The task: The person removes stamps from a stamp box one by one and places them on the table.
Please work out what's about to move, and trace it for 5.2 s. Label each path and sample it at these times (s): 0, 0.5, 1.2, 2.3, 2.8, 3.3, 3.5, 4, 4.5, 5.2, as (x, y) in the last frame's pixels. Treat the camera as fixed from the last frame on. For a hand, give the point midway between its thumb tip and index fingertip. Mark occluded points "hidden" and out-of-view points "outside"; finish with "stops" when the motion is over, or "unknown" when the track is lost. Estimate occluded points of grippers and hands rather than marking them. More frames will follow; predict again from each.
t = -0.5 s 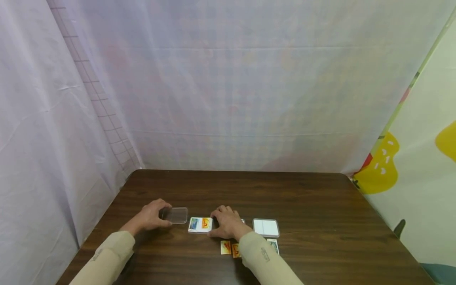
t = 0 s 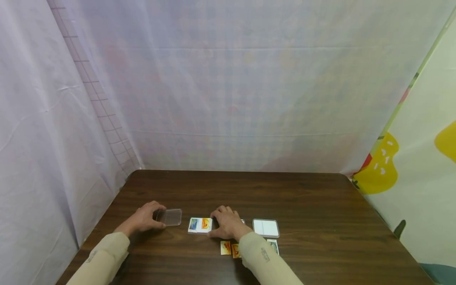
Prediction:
left hand: (174, 216) (172, 218) (178, 210) (195, 211) (200, 215) (201, 216) (201, 217) (201, 218) (201, 217) (199, 214)

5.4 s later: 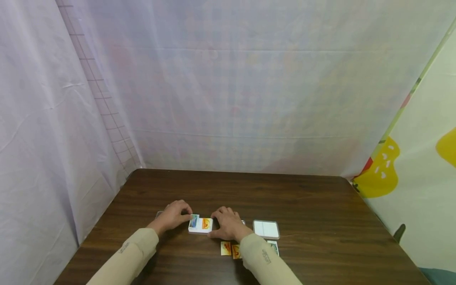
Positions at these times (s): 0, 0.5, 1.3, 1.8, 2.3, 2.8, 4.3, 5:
blue-green postage stamp: (194, 221) (193, 221) (193, 219) (193, 216) (193, 219) (192, 222) (189, 240) (188, 243)
left hand: (199, 214) (197, 214) (198, 213) (197, 213) (197, 215) (196, 218) (193, 233) (193, 235)

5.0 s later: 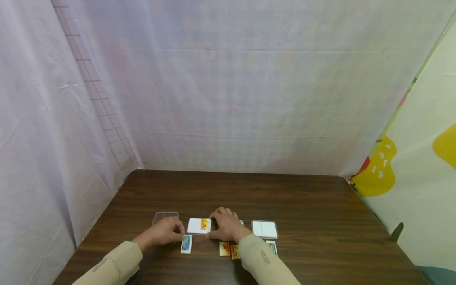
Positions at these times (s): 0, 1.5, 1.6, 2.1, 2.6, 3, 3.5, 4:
left hand: (191, 235) (196, 227) (197, 226) (200, 221) (203, 217) (205, 216) (208, 215) (210, 216)

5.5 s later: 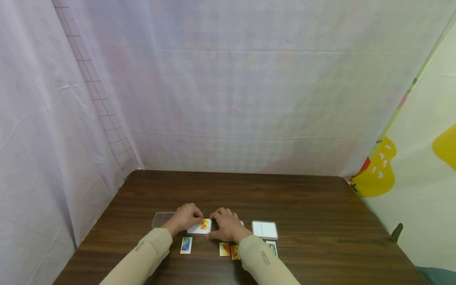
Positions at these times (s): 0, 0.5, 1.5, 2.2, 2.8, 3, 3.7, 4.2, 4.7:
left hand: (211, 218) (211, 218) (210, 216) (209, 215) (208, 214) (207, 214) (205, 217) (204, 220) (204, 224)

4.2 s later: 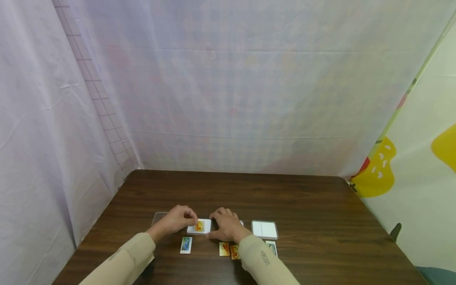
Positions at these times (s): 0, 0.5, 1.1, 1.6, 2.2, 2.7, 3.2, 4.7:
yellow-orange postage stamp: (199, 226) (199, 231) (200, 238) (199, 244) stops
left hand: (204, 220) (204, 224) (205, 231) (204, 236) (204, 236) (204, 235) (201, 230) (176, 216)

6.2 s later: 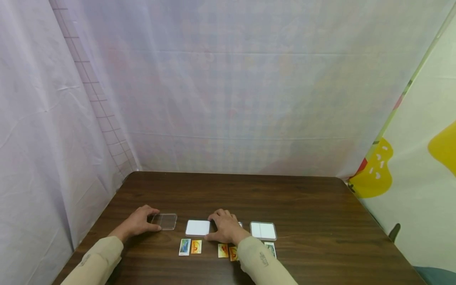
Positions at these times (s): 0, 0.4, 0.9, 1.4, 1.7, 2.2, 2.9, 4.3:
clear plastic box lid: (164, 222) (164, 222) (165, 222) (168, 218) (174, 215) (186, 212) (197, 216) (198, 226)
left hand: (168, 219) (169, 220) (169, 220) (172, 217) (179, 215) (190, 212) (202, 215) (200, 224)
right hand: (213, 226) (214, 226) (214, 226) (214, 225) (214, 223) (215, 216) (212, 214) (212, 224)

